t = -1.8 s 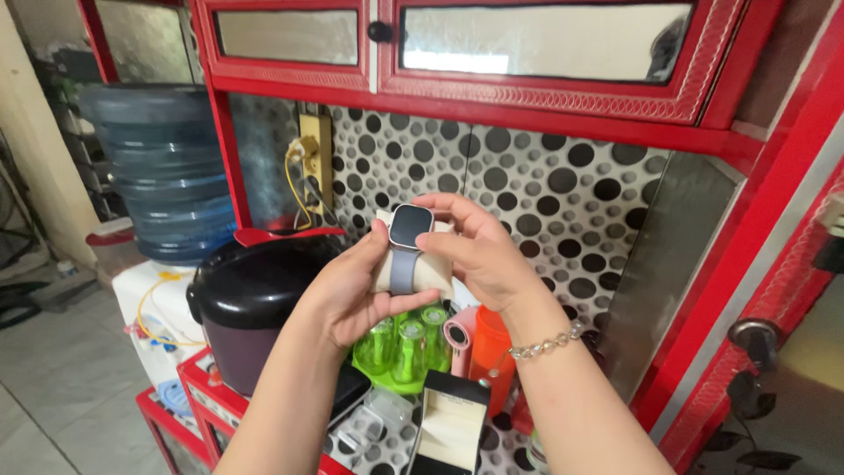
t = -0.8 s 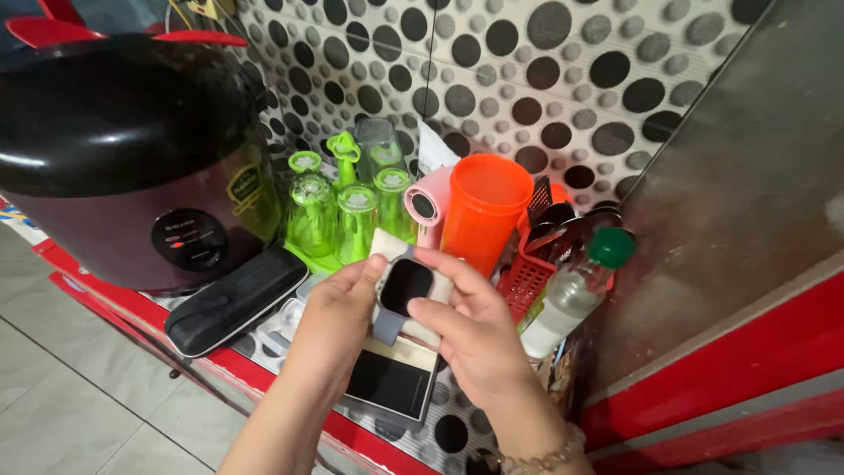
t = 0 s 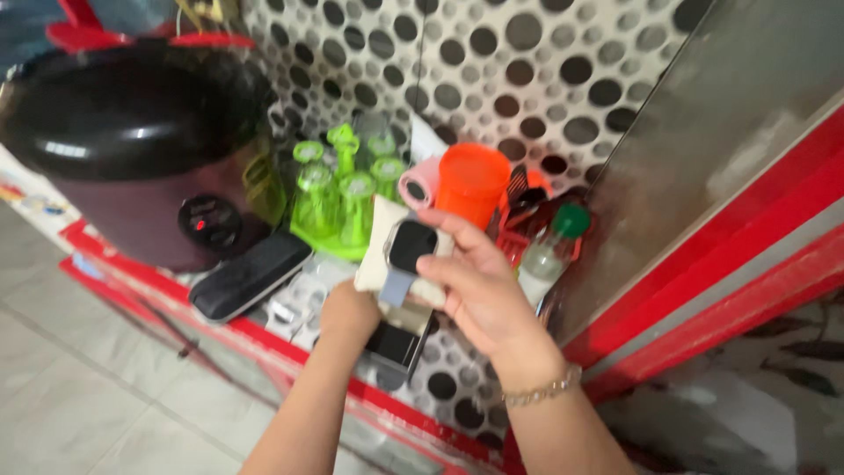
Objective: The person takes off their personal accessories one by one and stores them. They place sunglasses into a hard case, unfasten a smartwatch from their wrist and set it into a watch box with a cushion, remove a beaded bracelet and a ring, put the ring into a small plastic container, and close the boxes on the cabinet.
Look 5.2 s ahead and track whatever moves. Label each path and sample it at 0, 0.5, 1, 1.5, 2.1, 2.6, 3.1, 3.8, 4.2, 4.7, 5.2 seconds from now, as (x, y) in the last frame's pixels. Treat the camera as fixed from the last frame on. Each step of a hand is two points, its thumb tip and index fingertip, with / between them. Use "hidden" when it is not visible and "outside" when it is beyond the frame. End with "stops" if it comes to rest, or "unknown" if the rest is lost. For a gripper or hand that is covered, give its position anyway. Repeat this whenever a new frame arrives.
smartwatch on cream cushion: (404, 256) (358, 274) (147, 81) (51, 6) (140, 68) (78, 109) outside (144, 101) (145, 135) (71, 163) (32, 143)
dark gray watch box: (397, 332) (374, 284) outside hidden hidden outside hidden hidden hidden hidden hidden
beaded bracelet: (542, 389) (510, 396) (506, 320) (573, 71) (526, 65) (510, 111) (522, 302) (553, 309) (518, 151) (462, 372) (394, 364)
left hand: (369, 291)/(367, 295) (360, 282)/(342, 260) (27, 1)/(84, 25) outside outside outside/(107, 30) outside/(55, 8) outside/(105, 57) (11, 76)/(131, 76) (39, 127)/(128, 102) outside/(69, 79)
right hand: (427, 268)/(420, 220) (380, 284)/(367, 232) (163, 94)/outside outside outside/(141, 13) (33, 53)/(69, 78) outside (61, 14)/outside outside outside outside/(25, 85)

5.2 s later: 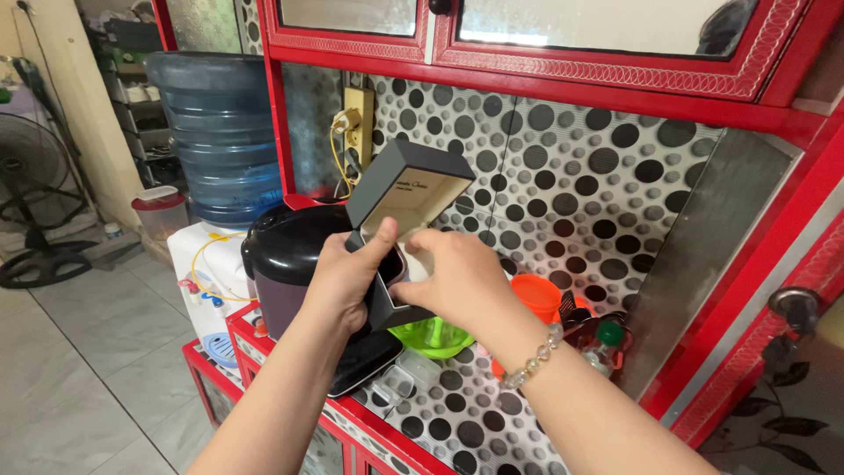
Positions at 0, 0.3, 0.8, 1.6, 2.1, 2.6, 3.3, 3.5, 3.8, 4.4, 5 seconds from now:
smartwatch on cream cushion: (411, 267) (409, 264) (417, 256) (395, 259) (404, 282) (409, 284) (422, 279) (429, 283) (454, 299) (457, 375) (462, 396)
dark gray watch box: (405, 232) (400, 243) (393, 241) (378, 236) (413, 249) (419, 253) (422, 248) (428, 252) (457, 273) (465, 353) (469, 381)
beaded bracelet: (533, 360) (552, 357) (553, 374) (556, 371) (563, 362) (570, 348) (586, 365) (623, 374) (625, 414) (570, 469) (559, 467)
left hand: (388, 220)/(396, 241) (371, 227)/(391, 240) (378, 236)/(391, 237) (358, 227)/(373, 230) (377, 226)/(400, 243) (386, 230)/(413, 248) (389, 232)/(417, 245) (399, 236)/(418, 246) (427, 257)/(452, 266) (459, 363)/(466, 343) (463, 381)/(471, 368)
right hand: (394, 291)/(409, 248) (420, 269)/(425, 262) (415, 266)/(431, 221) (409, 293)/(414, 247) (421, 320)/(400, 257) (419, 311)/(401, 252) (433, 316)/(415, 257) (446, 317)/(429, 254) (474, 326)/(461, 283) (480, 380)/(489, 346) (494, 360)/(501, 336)

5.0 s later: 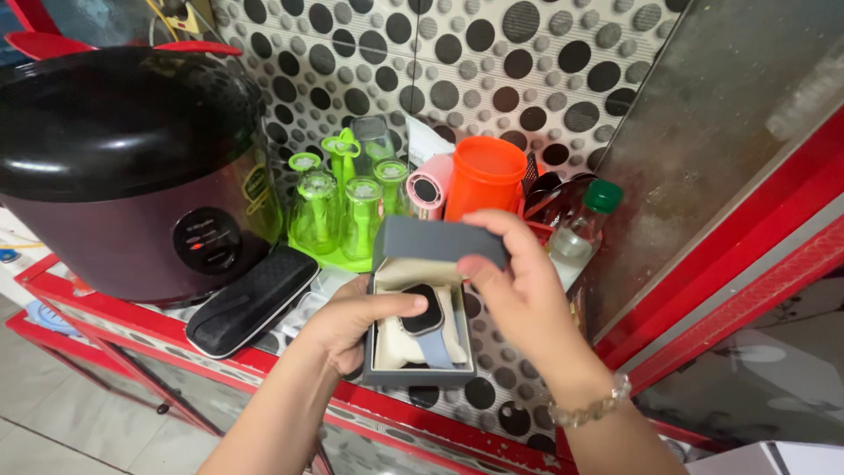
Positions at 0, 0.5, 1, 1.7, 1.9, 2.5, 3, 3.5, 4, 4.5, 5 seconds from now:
smartwatch on cream cushion: (419, 325) (427, 297) hidden hidden hidden hidden hidden hidden hidden hidden hidden
dark gray watch box: (426, 303) (437, 280) (435, 254) (452, 329) (453, 329) (458, 305) (447, 304) stops
small clear hinged plastic case: (330, 282) (330, 282) (330, 282) (330, 282) (330, 282) (330, 282) (330, 282) (330, 282) (341, 293) (353, 253) (239, 104)
beaded bracelet: (591, 406) (582, 408) (584, 403) outside outside (559, 447) (410, 348) (428, 357) (432, 344) (465, 342) (656, 233)
left hand: (416, 305)/(425, 281) (404, 260)/(423, 255) (358, 234)/(406, 228) (416, 293)/(433, 290) (417, 295)/(425, 288) (411, 270)/(421, 274) (291, 303)/(301, 268) (308, 308)/(312, 281) (318, 325)/(316, 306) (323, 305)/(310, 293) (272, 151)/(260, 109)
right hand: (463, 264)/(468, 224) (456, 281)/(475, 230) (467, 270)/(479, 237) (488, 320)/(477, 303) (486, 323)/(479, 304) (487, 298)/(500, 288) (316, 306)/(312, 273) (331, 317)/(338, 272) (365, 317)/(351, 284) (373, 285)/(353, 236) (315, 165)/(252, 73)

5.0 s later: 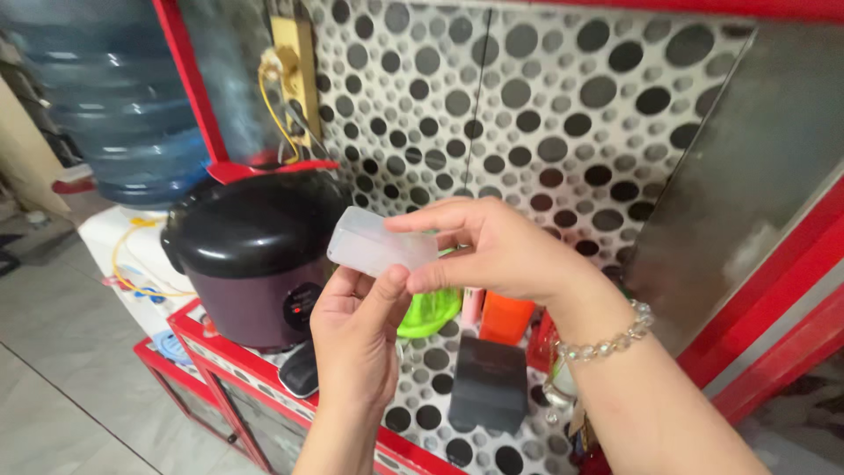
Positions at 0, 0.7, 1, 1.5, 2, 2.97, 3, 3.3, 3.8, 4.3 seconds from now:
small clear hinged plastic case: (381, 247) (380, 262) (394, 331) (420, 357) (430, 359) hidden hidden hidden hidden hidden
beaded bracelet: (608, 343) (583, 303) (523, 346) (526, 374) (524, 377) (546, 54) (557, 10) hidden hidden outside
left hand: (393, 270)/(384, 239) (384, 286)/(394, 271) (402, 348)/(395, 345) (425, 371)/(399, 350) (433, 375)/(418, 367) (496, 134)/(449, 66) (494, 86)/(439, 6) unknown
right hand: (419, 285)/(388, 229) (423, 238)/(411, 239) (419, 334)/(417, 309) (446, 351)/(452, 343) (448, 343)/(444, 324) outside outside unknown

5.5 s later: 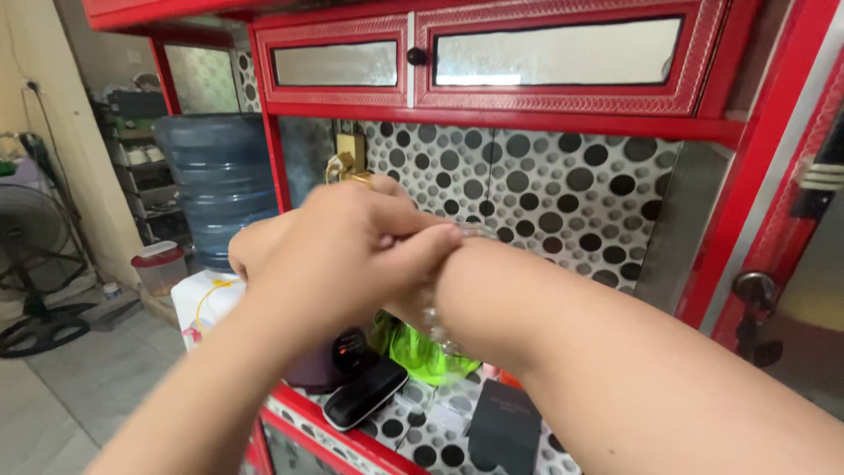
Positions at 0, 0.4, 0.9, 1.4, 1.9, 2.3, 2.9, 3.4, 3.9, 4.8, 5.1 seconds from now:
beaded bracelet: (438, 297) (352, 296) (295, 279) (284, 234) (291, 201) (307, 190) (298, 198) (306, 244) (405, 221) (517, 128) (470, 195)
left hand: (461, 241)/(458, 222) (346, 244)/(344, 237) (266, 239)/(260, 237) (256, 213)/(248, 219) (280, 182)/(276, 194) (263, 160)/(267, 159) (264, 191)/(272, 209) (311, 139)/(332, 149) (435, 127)/(438, 140) (511, 56)/(524, 63) (467, 147)/(478, 156)
right hand: (280, 241)/(287, 242) (258, 252)/(268, 256) (211, 260)/(224, 266) (263, 242)/(276, 257) (305, 215)/(303, 222) (358, 210)/(357, 195) (319, 127)/(315, 129) (311, 130)/(319, 139) (443, 114)/(441, 121) outside (501, 90)/(495, 90)

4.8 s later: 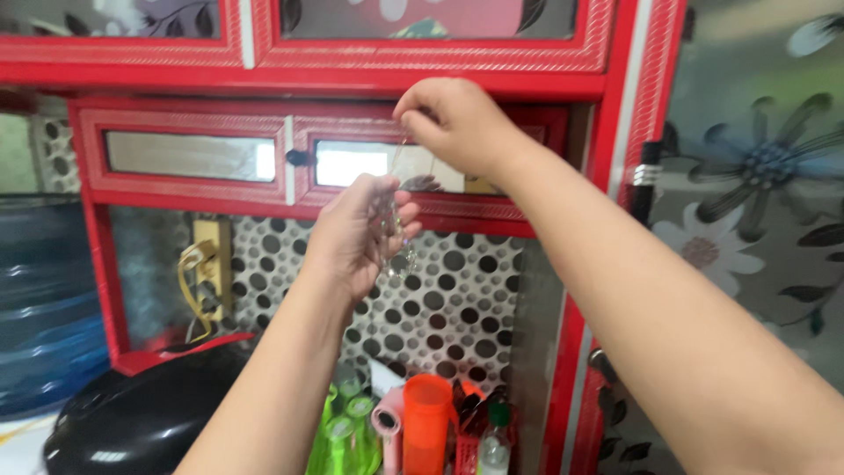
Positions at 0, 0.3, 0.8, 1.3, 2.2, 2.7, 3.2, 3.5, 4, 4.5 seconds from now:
small clear hinged plastic case: outside outside outside outside outside outside outside outside (299, 400) (207, 445)
beaded bracelet: (397, 237) (356, 299) (346, 415) (355, 465) (346, 466) outside outside (343, 452) (283, 341) (111, 404)
left hand: (384, 179)/(396, 182) (349, 255)/(361, 261) (338, 426)/(348, 401) (336, 467)/(345, 453) outside outside outside (306, 473)/(292, 474) (271, 389)/(285, 392) (165, 433)/(181, 414)
right hand: (407, 119)/(402, 117) (374, 200)/(369, 199) (367, 337)/(355, 337) (350, 459)/(343, 462) (351, 464)/(348, 472) outside outside (347, 449)/(340, 456) (292, 341)/(282, 344) (130, 385)/(119, 403)

